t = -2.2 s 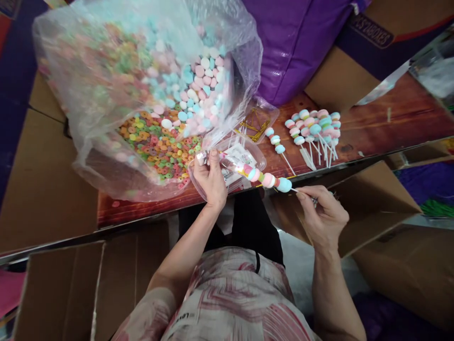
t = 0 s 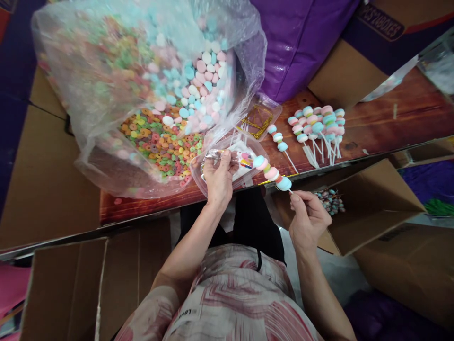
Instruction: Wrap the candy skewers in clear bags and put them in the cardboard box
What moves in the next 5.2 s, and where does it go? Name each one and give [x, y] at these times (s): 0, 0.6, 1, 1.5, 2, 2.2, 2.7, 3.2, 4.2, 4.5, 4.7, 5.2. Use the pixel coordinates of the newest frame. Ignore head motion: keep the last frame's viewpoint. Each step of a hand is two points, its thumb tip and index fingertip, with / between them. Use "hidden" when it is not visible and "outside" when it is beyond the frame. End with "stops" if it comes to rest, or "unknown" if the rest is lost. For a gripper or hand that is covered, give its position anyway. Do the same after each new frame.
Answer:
pastel marshmallow skewer: [272, 174] [272, 176] [270, 176] [267, 179] [261, 177] [257, 172] [250, 173] [249, 169] [241, 159] [238, 165] [236, 165] [237, 159]
clear printed candy bag: [233, 160] [236, 159] [237, 158] [237, 158] [237, 162] [239, 160] [239, 157] [241, 157] [238, 151] [232, 158] [230, 159] [235, 155]
left hand: [234, 148]/[225, 155] [233, 147]/[228, 154] [234, 147]/[229, 154] [233, 146]/[227, 155] [237, 148]/[234, 156] [238, 147]/[235, 155] [240, 147]/[239, 154] [246, 149]/[245, 157] [246, 149]/[251, 159] [234, 141]/[238, 152] [229, 141]/[238, 151] [243, 150]/[244, 157]
right hand: [294, 194]/[290, 196] [296, 196]/[292, 196] [296, 197]/[293, 196] [293, 202]/[291, 202] [287, 197]/[284, 197] [280, 193]/[276, 194] [266, 196]/[263, 203] [262, 193]/[259, 200] [251, 179]/[247, 187] [251, 184]/[248, 193] stops

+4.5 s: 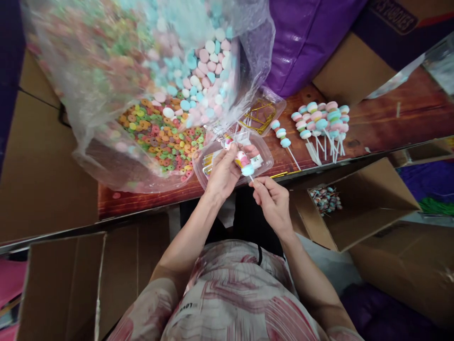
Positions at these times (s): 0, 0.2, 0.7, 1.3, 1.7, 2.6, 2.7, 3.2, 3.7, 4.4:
pastel marshmallow skewer: [242, 160] [240, 160] [241, 154] [240, 142] [235, 137] [226, 140] [225, 139] [226, 133] [232, 132] [244, 135]
clear printed candy bag: [236, 153] [235, 154] [239, 150] [240, 141] [235, 136] [226, 137] [225, 136] [226, 131] [232, 130] [245, 133]
gold twist tie: hidden hidden hidden hidden hidden hidden hidden hidden [240, 145] [240, 156]
left hand: [238, 136]/[242, 147] [234, 135]/[242, 146] [248, 146]/[248, 152] [255, 152]/[256, 152] [254, 155]/[260, 157] [234, 153]/[227, 162] [232, 152]/[224, 160] [232, 146]/[227, 156] [234, 145]/[224, 151] [242, 154]/[237, 158]
right hand: [255, 180]/[251, 189] [253, 181]/[251, 190] [253, 178]/[250, 188] [252, 183]/[252, 193] [246, 175]/[248, 186] [257, 104]/[256, 111] [256, 104]/[256, 113] [260, 103]/[259, 101] [248, 133]/[250, 132] [244, 157]/[244, 162]

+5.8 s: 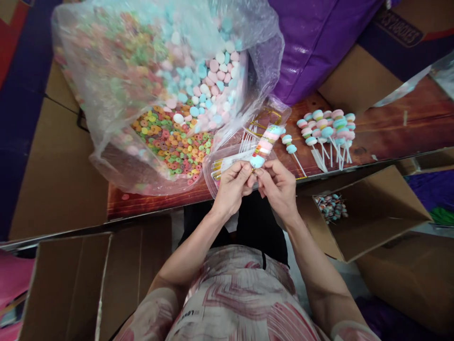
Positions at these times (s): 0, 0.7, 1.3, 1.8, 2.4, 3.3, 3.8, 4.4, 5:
pastel marshmallow skewer: [264, 148] [260, 145] [264, 144] [265, 193] [339, 184] hidden hidden hidden hidden
clear printed candy bag: [265, 146] [260, 143] [264, 142] [264, 196] [340, 182] hidden hidden hidden hidden
gold twist tie: [254, 170] [256, 170] [258, 167] [284, 170] hidden hidden hidden hidden hidden
clear printed candy bag: hidden hidden hidden hidden hidden [247, 170] [243, 169] [254, 159] [265, 165]
bunch of marshmallow skewers: [328, 129] [328, 129] [328, 129] [328, 129] [328, 129] [323, 129] [317, 130] [307, 130] [307, 130]
left hand: [257, 163]/[250, 177] [261, 162]/[252, 172] [264, 165]/[253, 174] [264, 165]/[273, 172] [337, 207]/[337, 214] [250, 173]/[253, 165] [240, 166]/[243, 165] [249, 135]/[238, 143] [267, 155]/[256, 168]
right hand: [256, 169]/[261, 176] [262, 168]/[260, 177] [260, 172]/[252, 173] [286, 171]/[280, 176] [321, 215]/[309, 216] [342, 115]/[336, 123] unknown

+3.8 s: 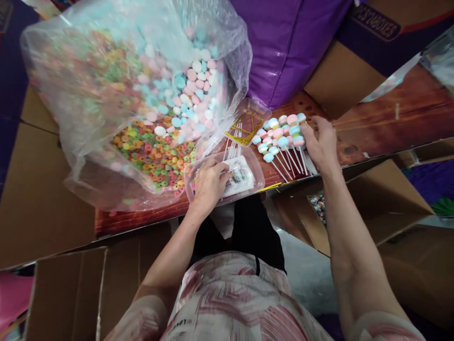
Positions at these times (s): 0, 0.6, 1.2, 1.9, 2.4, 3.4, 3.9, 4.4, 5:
pastel marshmallow skewer: [262, 149] [262, 149] [262, 149] [262, 149] [262, 149] [272, 163] [269, 182] [252, 184] [248, 184]
clear printed candy bag: [231, 176] [234, 169] [244, 174] [242, 179] [236, 167] [229, 161] [233, 166] [231, 171] [233, 172]
bunch of marshmallow skewers: [301, 132] [287, 135] stops
left hand: [227, 173]/[230, 173] [225, 146]/[217, 154] [244, 166]/[238, 177] [229, 168]/[231, 177] [217, 155]/[217, 168] [208, 147]/[211, 159] [214, 146]/[214, 159] [216, 151]/[217, 163] [212, 150]/[214, 163]

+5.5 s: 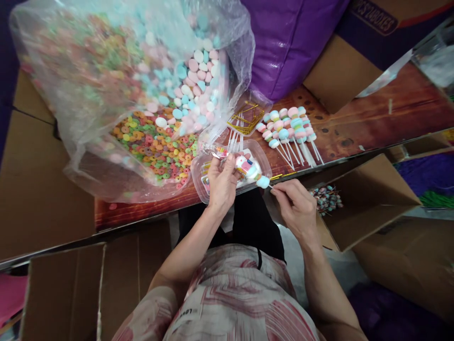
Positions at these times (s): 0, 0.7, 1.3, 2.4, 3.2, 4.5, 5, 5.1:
pastel marshmallow skewer: [252, 171] [251, 172] [244, 157] [183, 138] [203, 138] [217, 137] [227, 142] [229, 143]
clear printed candy bag: [236, 159] [240, 160] [244, 157] [185, 134] [208, 137] [222, 134] [233, 139] [235, 139]
gold twist tie: hidden hidden hidden hidden [237, 128] [216, 153] [221, 160] [225, 163]
left hand: [238, 149]/[231, 155] [245, 153]/[242, 157] [258, 157]/[255, 163] [207, 155]/[206, 168] [215, 152]/[207, 171] [222, 151]/[214, 157] [229, 154]/[221, 167] [231, 156]/[223, 169]
right hand: [275, 189]/[270, 192] [267, 190]/[264, 197] [261, 180]/[254, 185] [223, 159]/[231, 172] [242, 120]/[242, 118] [226, 152]/[232, 160] [231, 165]/[234, 171] [231, 165]/[238, 171]

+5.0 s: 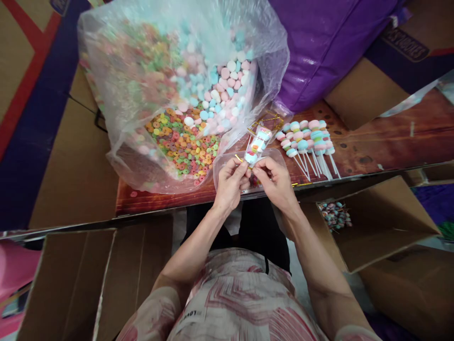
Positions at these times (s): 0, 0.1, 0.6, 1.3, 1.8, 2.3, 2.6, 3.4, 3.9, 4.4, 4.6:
pastel marshmallow skewer: [257, 147] [259, 147] [269, 156] [263, 152] [269, 148] [287, 163] [304, 177] hidden hidden hidden hidden
clear printed candy bag: [258, 144] [260, 145] [271, 153] [264, 149] [270, 145] [287, 160] [304, 174] hidden hidden hidden hidden
gold twist tie: [243, 163] [247, 166] [259, 174] [259, 173] [263, 169] hidden hidden hidden hidden hidden hidden
clear printed candy bag: hidden hidden hidden hidden hidden hidden [251, 175] [255, 162] [252, 161] [254, 170] [266, 169]
left hand: [254, 158]/[243, 169] [255, 160]/[244, 171] [262, 167]/[257, 174] [264, 170]/[256, 174] [265, 162]/[265, 170] [283, 177]/[279, 193] [306, 200]/[302, 204] [245, 160]/[244, 164] [245, 154]/[245, 164] [244, 152]/[238, 156] [261, 160]/[253, 164]
right hand: [252, 169]/[254, 175] [253, 168]/[258, 176] [259, 172]/[265, 176] [265, 178]/[256, 174] [267, 172]/[262, 177] [293, 180]/[286, 186] [299, 206]/[293, 213] [270, 190]/[265, 189] [253, 173]/[256, 169] [263, 169]/[262, 169] [269, 168]/[265, 174]

